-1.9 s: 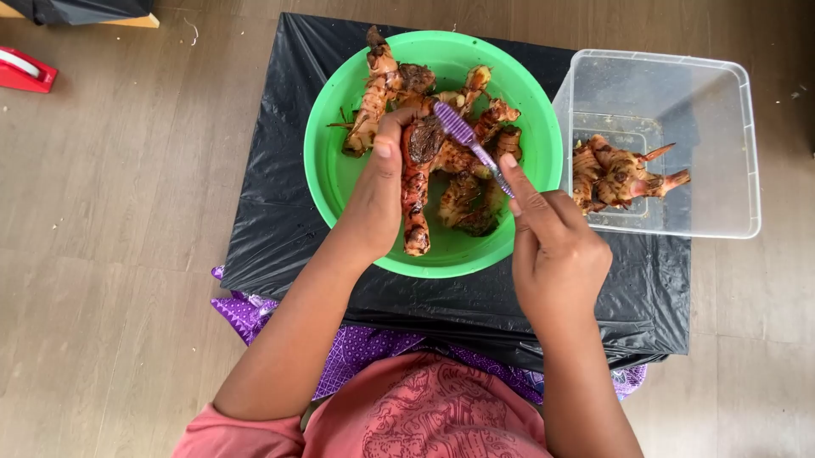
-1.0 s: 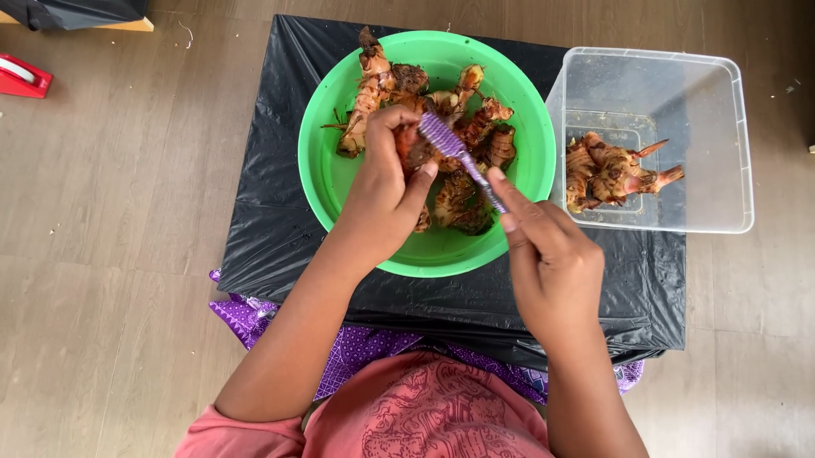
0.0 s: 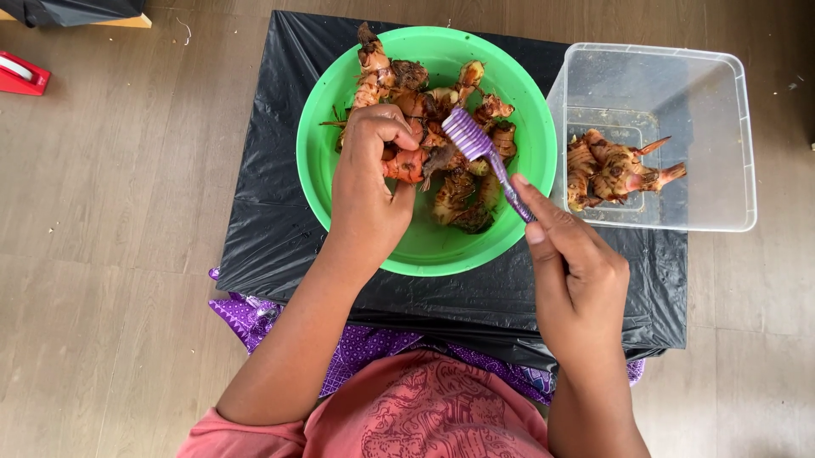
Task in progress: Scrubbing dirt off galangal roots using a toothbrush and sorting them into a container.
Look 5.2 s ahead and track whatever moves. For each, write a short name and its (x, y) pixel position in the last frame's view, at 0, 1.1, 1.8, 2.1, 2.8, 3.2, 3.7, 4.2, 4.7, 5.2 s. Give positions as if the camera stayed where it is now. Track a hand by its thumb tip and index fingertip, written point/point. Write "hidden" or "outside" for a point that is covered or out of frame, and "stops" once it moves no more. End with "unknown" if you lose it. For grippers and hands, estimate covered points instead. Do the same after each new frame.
purple toothbrush: (497, 165) (477, 155) (492, 159) (472, 170) (509, 151) (507, 139) (536, 140) (490, 133) (475, 151) (462, 156)
branched reddish galangal root: (409, 162) (413, 150) (416, 150) (414, 150) (420, 150) (423, 148) (413, 161) (416, 171) (419, 170) (424, 173)
left hand: (410, 177)/(403, 145) (431, 173)/(381, 91) (432, 175)/(399, 113) (433, 176)/(399, 121) (415, 177)/(380, 140) (418, 179)/(393, 152) (395, 190)/(361, 144) (403, 183)/(390, 132) (398, 165)/(388, 119) (412, 160)/(396, 122)
right hand: (532, 229)/(525, 187) (517, 214)/(506, 167) (522, 221)/(514, 175) (509, 226)/(496, 183) (542, 215)/(534, 167) (547, 208)/(535, 153) (560, 200)/(560, 154) (489, 188)/(484, 159) (477, 192)/(477, 171) (483, 179)/(479, 176)

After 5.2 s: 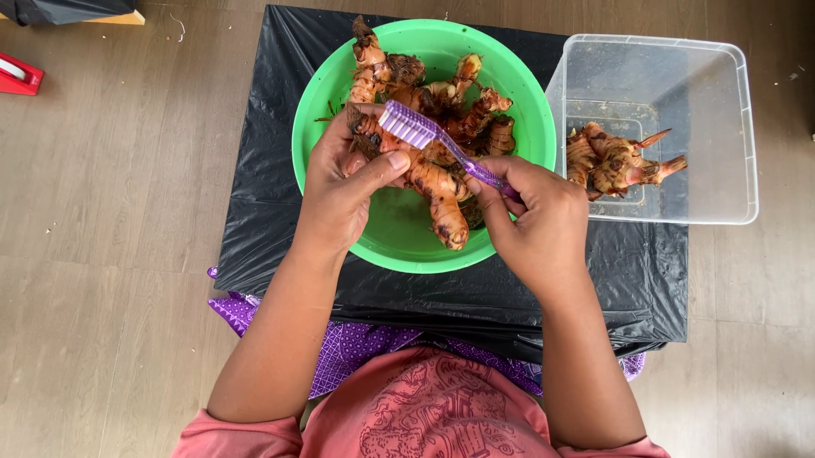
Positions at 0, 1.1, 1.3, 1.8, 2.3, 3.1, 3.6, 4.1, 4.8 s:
purple toothbrush: (458, 154) (497, 124) (500, 125) (496, 120) (476, 141) (452, 133) (429, 165) (460, 164) (482, 150)
branched reddish galangal root: (420, 172) (393, 152) (380, 154) (389, 161) (395, 167) (360, 178) (354, 174) (405, 176) (362, 161)
left hand: (408, 159)/(391, 120) (369, 138)/(352, 109) (354, 143)/(337, 117) (368, 148)/(353, 122) (373, 147)/(365, 120) (342, 158)/(322, 130) (351, 159)/(332, 149) (412, 190)/(431, 158) (326, 166)/(301, 139)
right hand: (480, 177)/(476, 174) (493, 168)/(489, 165) (479, 185)/(487, 177) (470, 179)/(473, 165) (467, 190)/(468, 178) (476, 182)/(462, 175) (449, 209)/(469, 188) (477, 203)/(491, 180) (520, 196)/(517, 163)

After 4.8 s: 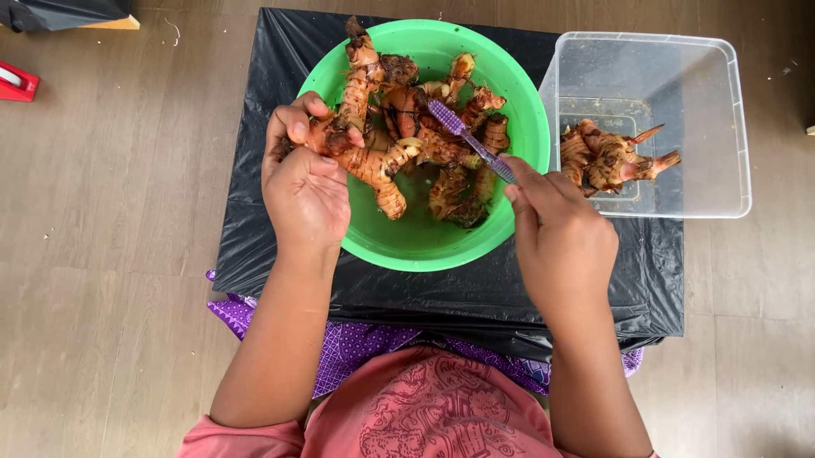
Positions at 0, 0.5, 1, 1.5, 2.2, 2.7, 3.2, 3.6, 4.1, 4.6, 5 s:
purple toothbrush: (480, 149) (476, 157) (480, 159) (475, 171) (507, 167) (501, 170) (494, 159) (486, 156) (487, 154) (488, 154) (493, 153)
branched reddish galangal root: (360, 160) (360, 156) (367, 161) (368, 162) (431, 172) (411, 173) (400, 132) (389, 128) (388, 129) (403, 144) (410, 161)
left hand: (325, 166)/(300, 138) (325, 163)/(298, 136) (346, 177)/(324, 146) (345, 177)/(320, 145) (401, 196)/(417, 153) (399, 191)/(392, 190) (407, 152)/(405, 96) (375, 148)/(368, 92) (377, 152)/(363, 85) (409, 180)/(399, 106) (407, 190)/(417, 132)
right hand: (519, 195)/(515, 161) (520, 200)/(511, 166) (515, 205)/(515, 174) (514, 211)/(509, 182) (542, 215)/(545, 183) (535, 215)/(536, 186) (521, 207)/(524, 179) (513, 201)/(513, 170) stops

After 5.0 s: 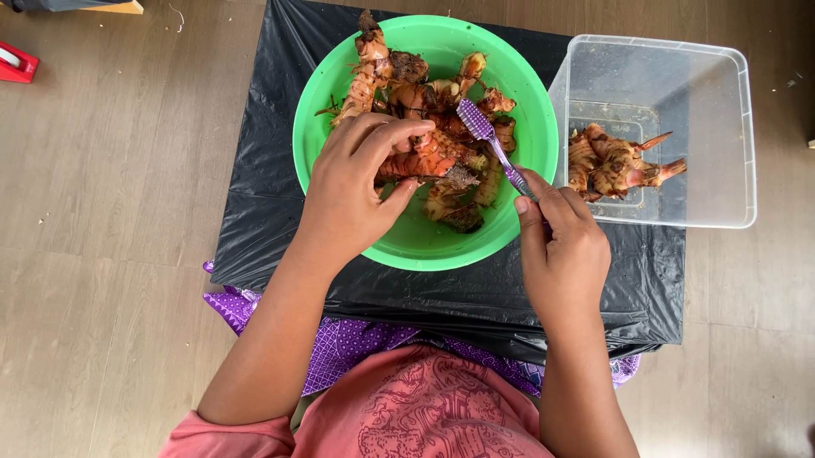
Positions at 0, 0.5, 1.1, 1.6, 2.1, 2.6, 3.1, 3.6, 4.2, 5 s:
purple toothbrush: (500, 153) (495, 133) (516, 107) (483, 187) (502, 171) (493, 174) (493, 175) (515, 166) (519, 158) (488, 176)
branched reddish galangal root: (416, 158) (431, 165) (446, 167) (424, 148) (424, 148) (419, 147) (420, 147) (419, 140) (420, 151) (417, 160)
left hand: (412, 187)/(426, 128) (428, 199)/(439, 130) (446, 202)/(455, 123) (426, 174)/(421, 114) (423, 174)/(422, 110) (419, 171)/(415, 106) (419, 170)/(412, 108) (416, 166)/(404, 96) (417, 176)/(417, 119) (410, 180)/(413, 133)
right hand: (524, 204)/(525, 173) (476, 205)/(492, 163) (499, 173)/(503, 157) (525, 214)/(524, 202) (546, 203)/(550, 193) (536, 209)/(540, 202) (537, 210)/(542, 197) (546, 205)/(547, 189) (548, 200)/(550, 185) (520, 212)/(514, 203)

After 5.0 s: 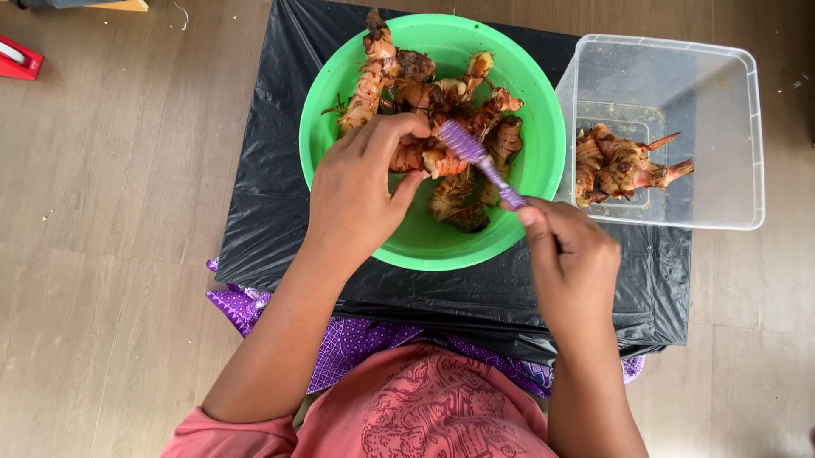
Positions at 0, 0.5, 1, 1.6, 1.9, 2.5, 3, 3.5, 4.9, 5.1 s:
purple toothbrush: (493, 174) (520, 168) (508, 177) (513, 179) (478, 202) (484, 204) (533, 167) (474, 180) (467, 172) (440, 181)
branched reddish galangal root: (422, 158) (427, 167) (426, 172) (423, 176) (417, 179) (419, 175) (429, 167) (399, 157) (396, 153) (395, 151)
left hand: (414, 177)/(418, 130) (405, 165)/(414, 147) (411, 151)/(415, 152) (411, 143)/(411, 159) (402, 160)/(404, 160) (400, 157)/(404, 160) (417, 176)/(411, 148) (381, 159)/(408, 94) (384, 158)/(404, 94) (385, 160)/(397, 91)
right hand: (525, 210)/(519, 202) (557, 201)/(558, 201) (547, 211)/(541, 206) (551, 214)/(544, 211) (523, 238)/(520, 228) (530, 242)/(533, 227) (575, 213)/(579, 199) (515, 219)/(513, 197) (504, 217)/(504, 187) (484, 218)/(486, 196)

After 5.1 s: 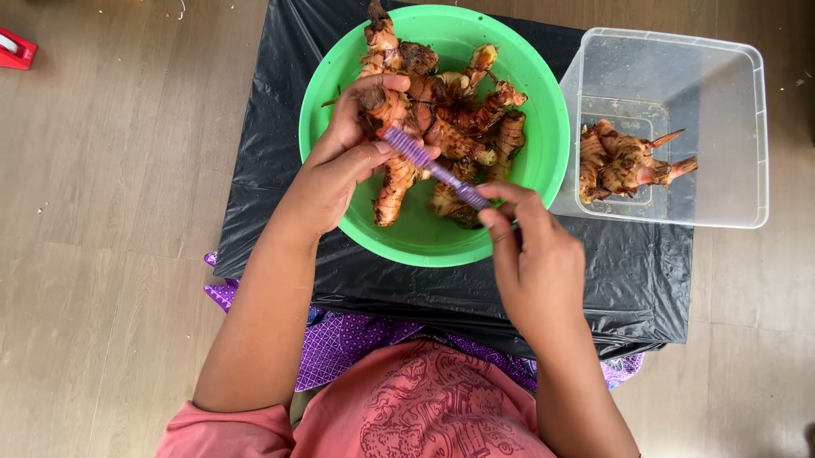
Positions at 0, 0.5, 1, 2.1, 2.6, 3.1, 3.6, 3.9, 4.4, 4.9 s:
purple toothbrush: (444, 176) (470, 166) (444, 191) (453, 213) (493, 173) (467, 180) (460, 211) (493, 206) (495, 206) (520, 203)
branched reddish galangal root: (399, 144) (382, 128) (379, 124) (420, 150) (416, 155) (408, 144) (407, 138) (400, 133) (401, 130) (431, 166)
left hand: (389, 153)/(401, 82) (372, 143)/(371, 65) (363, 127)/(349, 49) (413, 140)/(395, 109) (406, 133)/(399, 98) (398, 127)/(397, 82) (388, 122)/(386, 72) (377, 117)/(379, 65) (375, 113)/(377, 63) (434, 187)/(444, 145)
right hand: (489, 213)/(491, 191) (513, 214)/(514, 191) (490, 232)/(485, 206) (506, 227)/(500, 207) (543, 202)/(545, 180) (533, 227)/(524, 204) (512, 240)/(502, 216) (542, 236)/(539, 214) (549, 231)/(548, 213) (570, 231)/(570, 213)

